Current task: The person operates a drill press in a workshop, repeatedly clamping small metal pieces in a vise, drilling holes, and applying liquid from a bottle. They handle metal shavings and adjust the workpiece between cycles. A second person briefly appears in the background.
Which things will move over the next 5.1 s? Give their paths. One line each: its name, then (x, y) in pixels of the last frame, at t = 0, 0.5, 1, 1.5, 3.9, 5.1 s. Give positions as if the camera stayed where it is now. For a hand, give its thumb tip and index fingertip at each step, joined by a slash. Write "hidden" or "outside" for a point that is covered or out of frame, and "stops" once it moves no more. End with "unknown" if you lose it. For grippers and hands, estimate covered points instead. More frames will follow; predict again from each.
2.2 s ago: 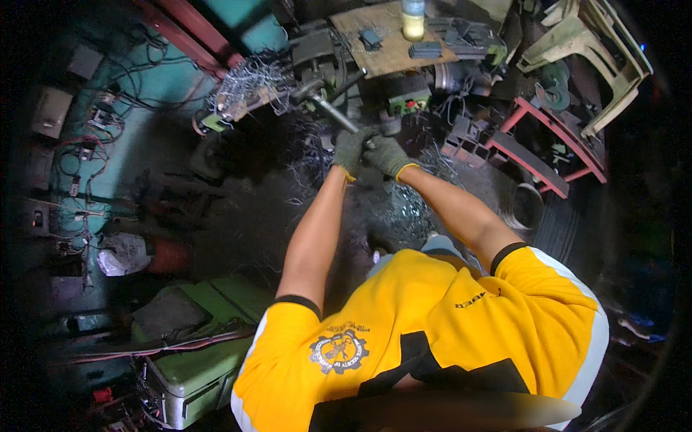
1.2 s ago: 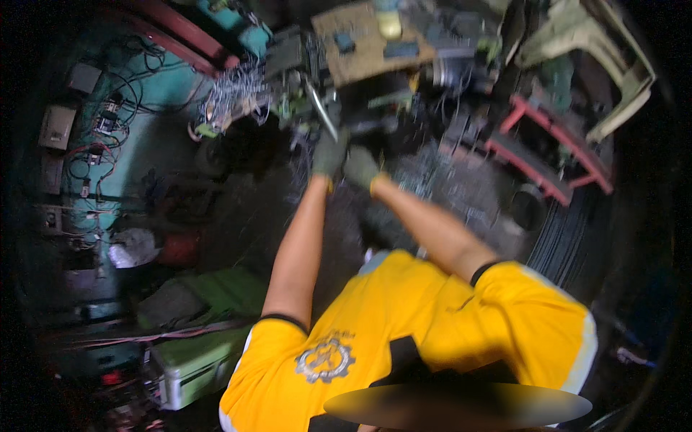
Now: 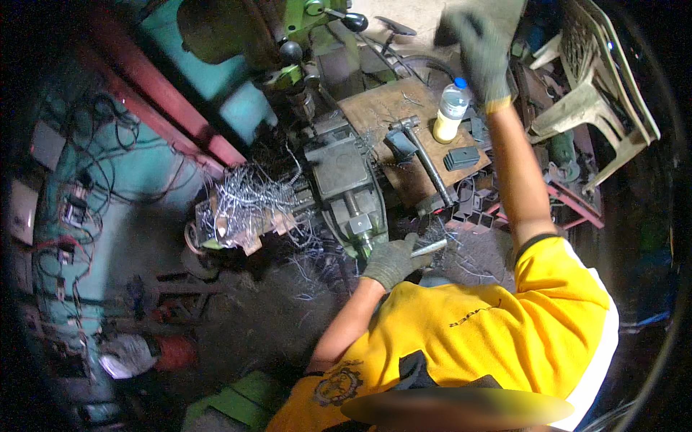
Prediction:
left hand: (428, 261)/(415, 242) (396, 257)/(393, 239) (394, 263)/(386, 248) (400, 258)/(395, 238) (395, 249)/(388, 240) (247, 159)/(252, 160)
right hand: (449, 20)/(447, 29) (427, 210)/(434, 215) (417, 227)/(427, 227) (449, 201)/(437, 209) unknown

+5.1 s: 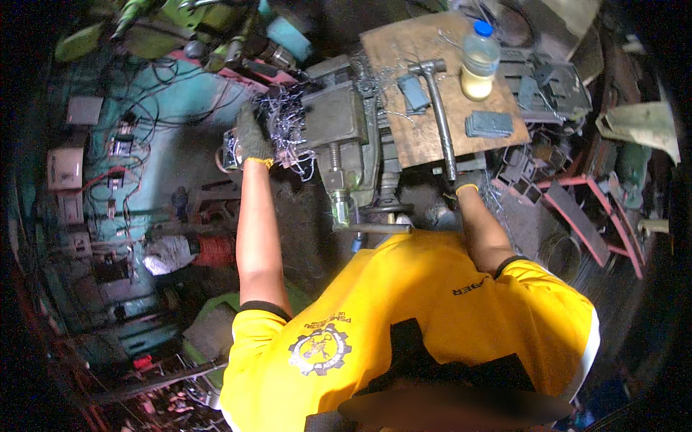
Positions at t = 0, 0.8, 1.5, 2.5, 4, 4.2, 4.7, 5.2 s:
left hand: (246, 104)/(258, 101) (271, 84)/(277, 77) (293, 85)/(293, 79) (308, 92)/(301, 74) (235, 116)/(231, 116) (256, 119)/(251, 112) (356, 148)/(352, 132) (373, 154)/(371, 139)
right hand: (457, 168)/(454, 172) (502, 218)/(498, 220) (495, 210)/(488, 213) (494, 218)/(492, 223) (488, 209)/(490, 197) (468, 24)/(460, 0) unknown

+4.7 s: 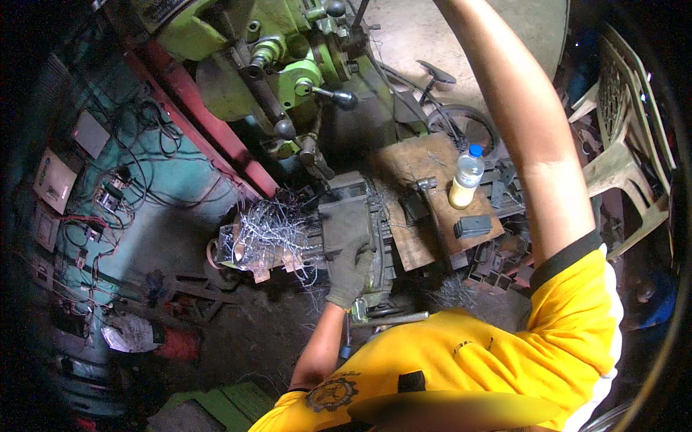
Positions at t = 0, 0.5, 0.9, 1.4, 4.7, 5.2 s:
drill press feed lever with black knob: (360, 13) (376, 61) (372, 16) (373, 10) hidden hidden
left hand: (371, 253)/(365, 240) (383, 259)/(379, 246) (385, 261)/(382, 248) (388, 259)/(385, 247) (344, 184)/(333, 169) (323, 190)/(320, 191)
right hand: outside (401, 74)/(392, 66) outside outside unknown

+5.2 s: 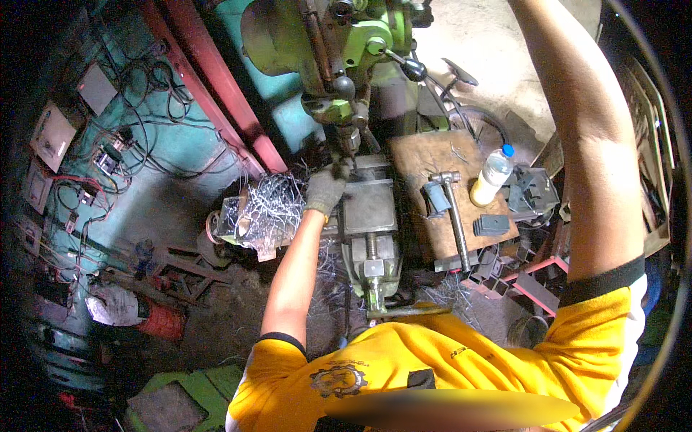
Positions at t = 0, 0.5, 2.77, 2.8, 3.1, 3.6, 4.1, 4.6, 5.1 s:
blue-capped plastic bottle of yellowish liquid: (492, 176) (492, 176) (492, 176) (492, 176) (492, 176) (492, 176) (492, 176) (453, 155) (407, 155)
left hand: (346, 170)/(341, 170) (409, 286)/(408, 273) (407, 266)/(398, 267) (407, 266)/(397, 267) (410, 266)/(402, 268) (411, 264)/(402, 266) (407, 274)/(401, 270) (407, 270)/(398, 271) (419, 273)/(411, 270)
right hand: outside (496, 75)/(499, 75) outside outside (437, 73)/(434, 77) (356, 26)/(345, 17) (408, 290)/(404, 271) (449, 164)/(449, 141) (408, 157)/(397, 142)

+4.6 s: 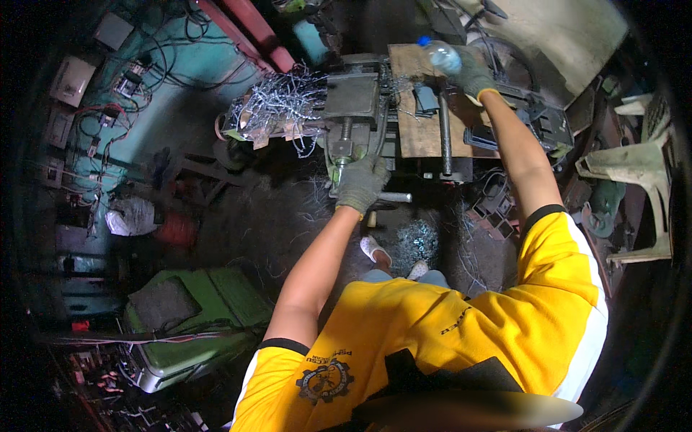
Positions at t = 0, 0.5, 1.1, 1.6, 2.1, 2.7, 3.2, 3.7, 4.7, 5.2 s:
blue-capped plastic bottle of yellowish liquid: (448, 60) (389, 53) (381, 48) (378, 51) (367, 51) (373, 66) (370, 71) (376, 76) (493, 72) (507, 74)
left hand: (383, 162)/(377, 163) (394, 165)/(389, 163) (404, 177)/(403, 179) (405, 176)/(405, 176) (402, 176)/(406, 174) (404, 179)/(406, 179) (404, 177)/(406, 177) (404, 177)/(406, 176) (381, 167)/(386, 167) (366, 164)/(365, 162)
right hand: (447, 71)/(449, 50) (401, 58)/(391, 44) (401, 50)/(387, 39) (401, 53)/(389, 42) (396, 58)/(389, 43) (390, 80)/(394, 64) (392, 85)/(396, 72) (396, 90)/(399, 79) (478, 74)/(506, 61) (490, 67)/(519, 61)

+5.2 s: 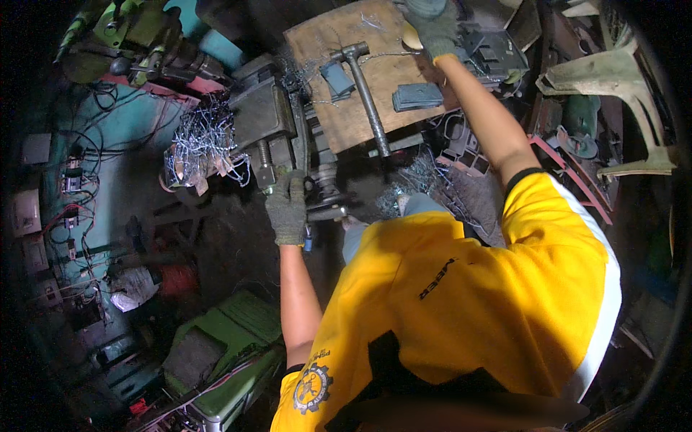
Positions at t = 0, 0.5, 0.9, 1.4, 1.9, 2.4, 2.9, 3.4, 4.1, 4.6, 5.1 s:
blue-capped plastic bottle of yellowish liquid: (422, 15) (404, 24) stops
steel vise crank handle: (319, 215) (319, 215) (319, 215) (319, 215) (319, 215) (319, 215) (319, 215) (328, 218) (337, 222) stops
left hand: (297, 179)/(297, 174) (294, 175)/(292, 171) (297, 173)/(293, 169) (174, 184)/(165, 175) (368, 348)/(367, 311) (321, 404)/(313, 398) (213, 209)/(207, 193) (344, 206)/(339, 196) (330, 219)/(327, 217) (340, 213)/(334, 212) (338, 211)/(335, 209)
right hand: (401, 12)/outside (390, 35)/(402, 5) (416, 68)/(425, 51) outside unknown

